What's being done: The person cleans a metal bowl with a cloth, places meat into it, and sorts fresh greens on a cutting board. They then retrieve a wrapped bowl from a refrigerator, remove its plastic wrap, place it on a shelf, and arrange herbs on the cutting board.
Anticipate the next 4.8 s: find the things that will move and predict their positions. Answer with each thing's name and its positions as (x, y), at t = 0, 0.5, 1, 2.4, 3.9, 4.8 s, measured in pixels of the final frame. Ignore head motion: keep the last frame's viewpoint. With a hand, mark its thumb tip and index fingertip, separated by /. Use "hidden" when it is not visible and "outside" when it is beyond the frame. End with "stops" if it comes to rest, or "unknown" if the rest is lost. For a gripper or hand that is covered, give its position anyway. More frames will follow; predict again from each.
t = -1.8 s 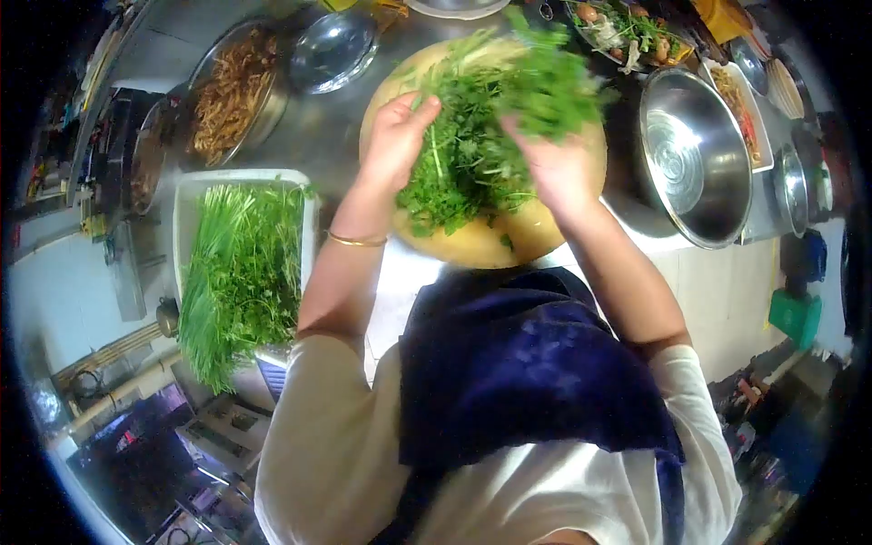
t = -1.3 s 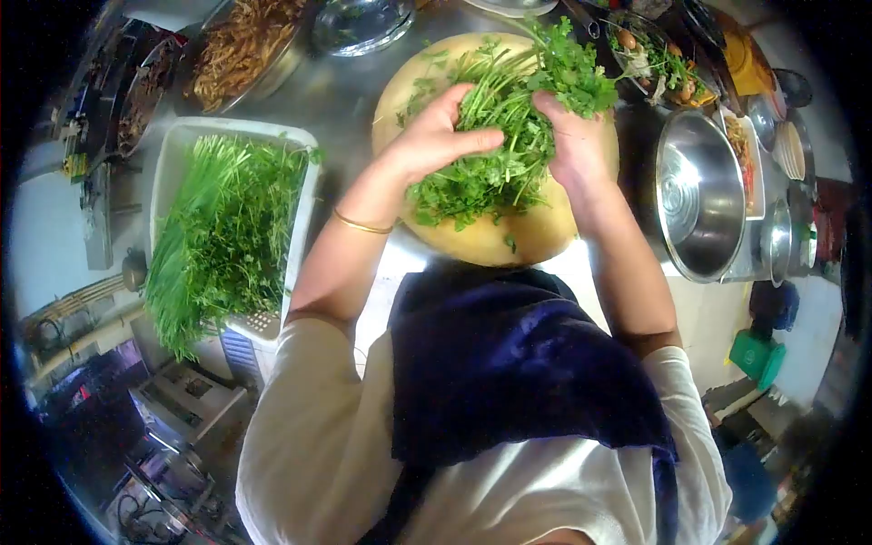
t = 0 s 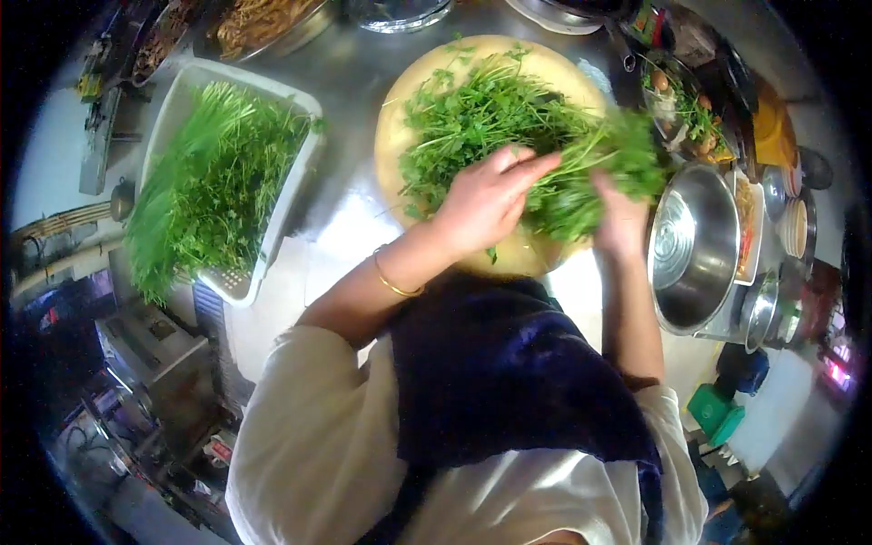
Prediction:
bunch of cilantro: (606, 166) (640, 216) (639, 225) (608, 183) (614, 158) (682, 252)
loose pile of cilantro: (480, 134) (494, 143) (496, 158) (507, 153) (488, 143) (493, 178)
left hand: (519, 192)/(552, 166) (498, 208)/(510, 181) (454, 126)/(446, 96) (533, 199)/(541, 177) (551, 218)/(569, 185) (439, 177)/(435, 136)
right hand: (600, 172)/(602, 159) (652, 210)/(662, 196) (642, 223)/(663, 206) (573, 205)/(593, 186) (578, 167)/(582, 151) (721, 264)/(713, 238)

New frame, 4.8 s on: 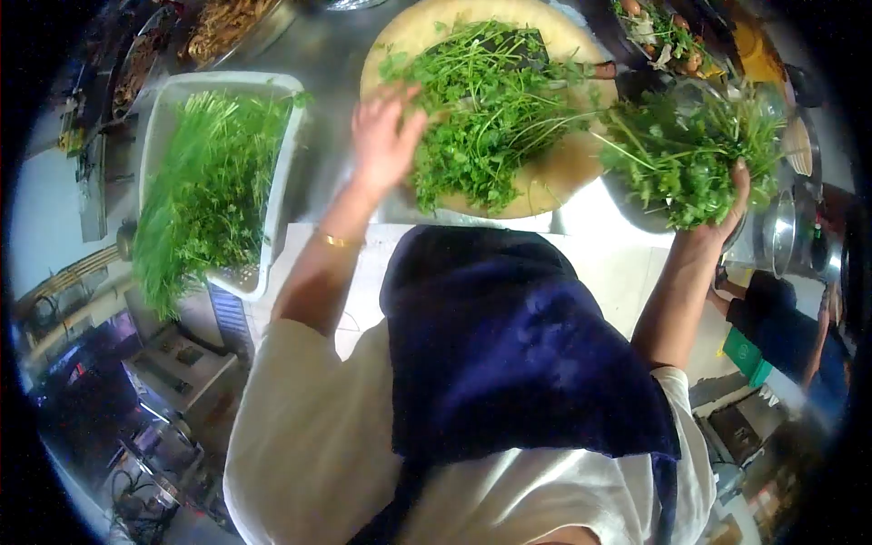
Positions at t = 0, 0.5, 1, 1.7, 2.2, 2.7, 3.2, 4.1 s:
bunch of cilantro: (692, 157) (686, 154) (648, 126) (651, 106) (706, 102) (690, 152) (683, 186) (691, 57)
loose pile of cilantro: (484, 116) (480, 115) (473, 106) (474, 126) (467, 101) (476, 106) stops
left hand: (428, 122)/(416, 84) (418, 45)/(413, 40) (408, 1)/outside (422, 47)/(423, 36) (477, 136)/(498, 116) (453, 107)/(465, 90) (469, 104)/(475, 90) (464, 75)/(449, 39)
right hand: (734, 162)/(720, 139) (726, 162)/(714, 137) (680, 131)/(656, 110) (698, 99)/(658, 66) (741, 110)/(710, 68) (739, 155)/(713, 118) (733, 192)/(712, 157) (724, 89)/(686, 49)

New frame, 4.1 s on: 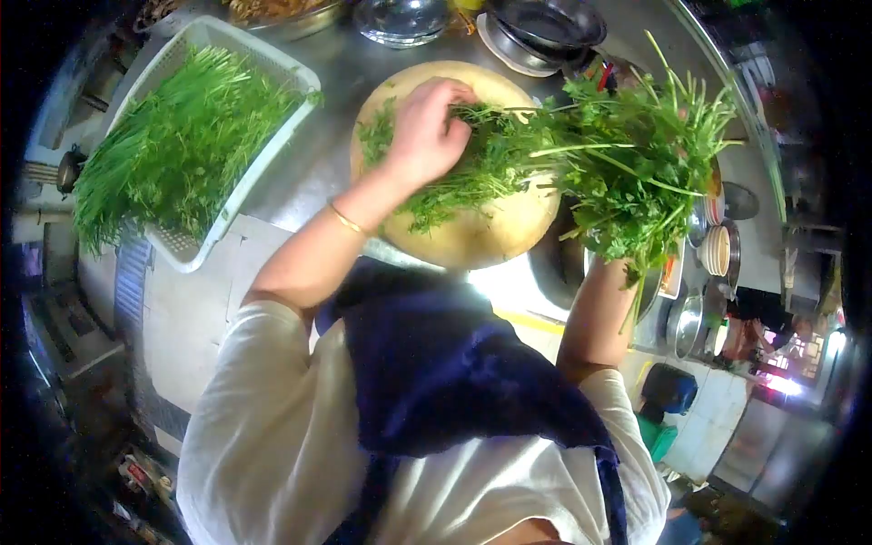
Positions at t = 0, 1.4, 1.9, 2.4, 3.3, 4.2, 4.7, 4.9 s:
bunch of cilantro: (638, 163) (639, 259) (630, 261) (621, 263) (624, 280) (613, 274) (612, 275) (600, 259)
loose pile of cilantro: (461, 161) (469, 172) (461, 160) (465, 159) (463, 156) (455, 157) (472, 171) (489, 176)
left hand: (467, 132)/(472, 102) (461, 141)/(472, 131) (464, 185)/(469, 176) (471, 170)/(469, 165) (509, 176)/(510, 170) (490, 185)/(495, 172) (518, 164)/(511, 156) (523, 115)/(522, 107)
right hand: (657, 188)/(635, 158) (675, 271)/(667, 233) (671, 278)/(663, 238) (669, 281)/(660, 240) (668, 293)/(661, 251) (658, 285)/(645, 237) (657, 278)/(643, 233) (650, 257)/(629, 221)

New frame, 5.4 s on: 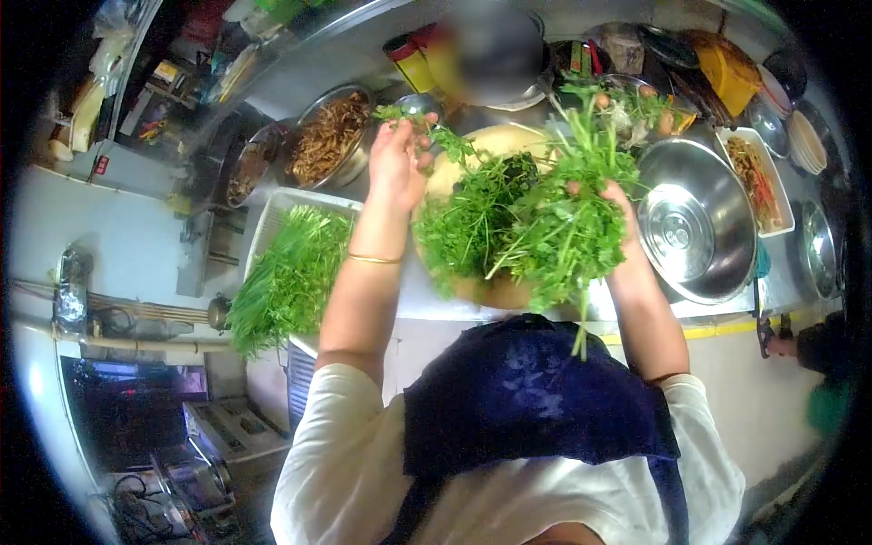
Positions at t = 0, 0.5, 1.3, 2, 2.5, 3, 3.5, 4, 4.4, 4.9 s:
bunch of cilantro: (572, 218) (533, 188) (526, 199) (513, 201) (542, 158) (643, 117) (775, 282) (833, 374) (719, 51) (633, 77)
left hand: (405, 120)/(409, 122) (529, 203)/(528, 179) (499, 186)/(503, 155) (487, 196)/(491, 194) (494, 254)/(469, 258) (460, 222)/(456, 202) (517, 214)/(504, 220) (711, 311)/(718, 289) (670, 251)/(660, 210) (583, 232)/(567, 214)
right hand: (603, 183)/(569, 172) (542, 168)/(523, 161) (547, 201)/(545, 171) (540, 216)/(546, 188) (546, 180)/(547, 170) (711, 121)/(685, 100) (820, 322)/(815, 276) unknown

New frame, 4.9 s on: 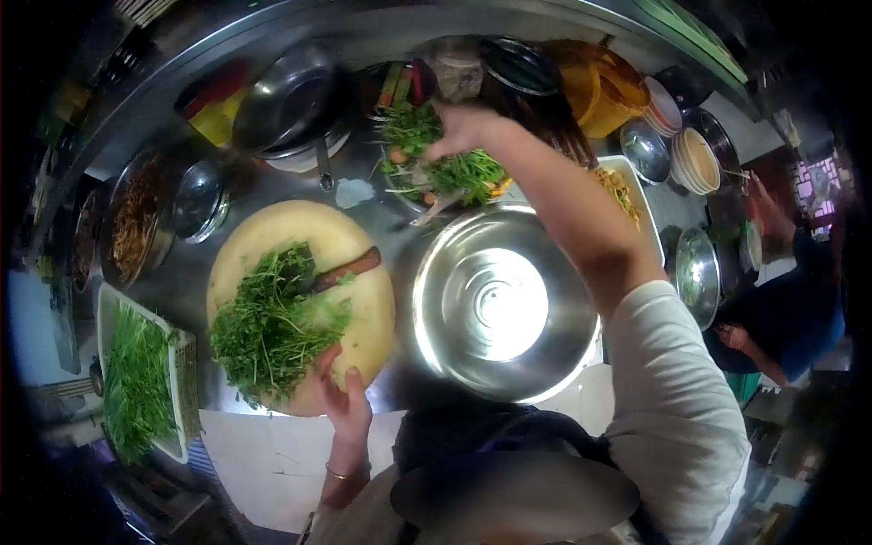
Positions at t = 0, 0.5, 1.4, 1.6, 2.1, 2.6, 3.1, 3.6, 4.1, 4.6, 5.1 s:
bunch of cilantro: (433, 143) (703, 311) hidden hidden hidden hidden hidden hidden hidden hidden hidden
left hand: (354, 371)/(333, 352) (671, 392)/(673, 386) (765, 442)/(761, 440) (773, 449)/(771, 442) (780, 410)/(778, 411) (783, 427)/(789, 420) (793, 410)/(796, 402) (799, 414)/(802, 412) (811, 373)/(814, 369) (809, 371)/(810, 370) (805, 374)/(806, 370)
right hand: (431, 155)/(440, 107) (684, 416)/(681, 411) (645, 516)/(636, 518) (659, 506)/(651, 508) (752, 454)/(749, 457) (772, 444)/(773, 445) (789, 430)/(789, 429) (795, 427)/(794, 427) (802, 395)/(803, 400) (814, 380)/(814, 383) (803, 397)/(804, 401)

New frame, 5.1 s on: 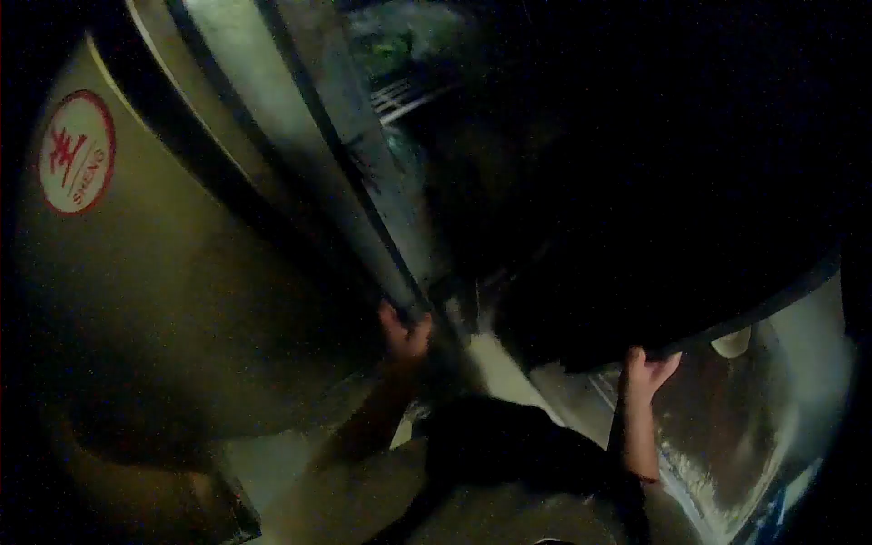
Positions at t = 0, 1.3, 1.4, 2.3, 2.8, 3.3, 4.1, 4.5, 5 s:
steel refrigerator door with red sticker: (681, 204) (335, 157) (335, 157) (335, 157) (335, 157) (335, 157) (335, 157) hidden hidden
steel refrigerator door with red sticker: (191, 272) outside outside hidden hidden hidden hidden hidden hidden
plastic-wrapped bowl with yellow contents: hidden hidden hidden hidden hidden hidden (300, 286) (495, 417) (681, 410)
left hand: (420, 317)/(386, 295) (384, 531)/(371, 533) (366, 488)/(363, 481) (310, 210)/(318, 209) (295, 229)/(302, 226) (308, 213)/(314, 211) (272, 296)/(295, 281) (397, 421)/(446, 401) (461, 494)/(457, 464)
right hand: (630, 350)/(674, 344) (557, 392)/(569, 365) (505, 328)/(517, 297) (434, 156)/(447, 138) (434, 161)/(448, 144) (439, 160)/(453, 146) (401, 210)/(417, 189) (594, 441)/(602, 416) (721, 433)/(707, 433)

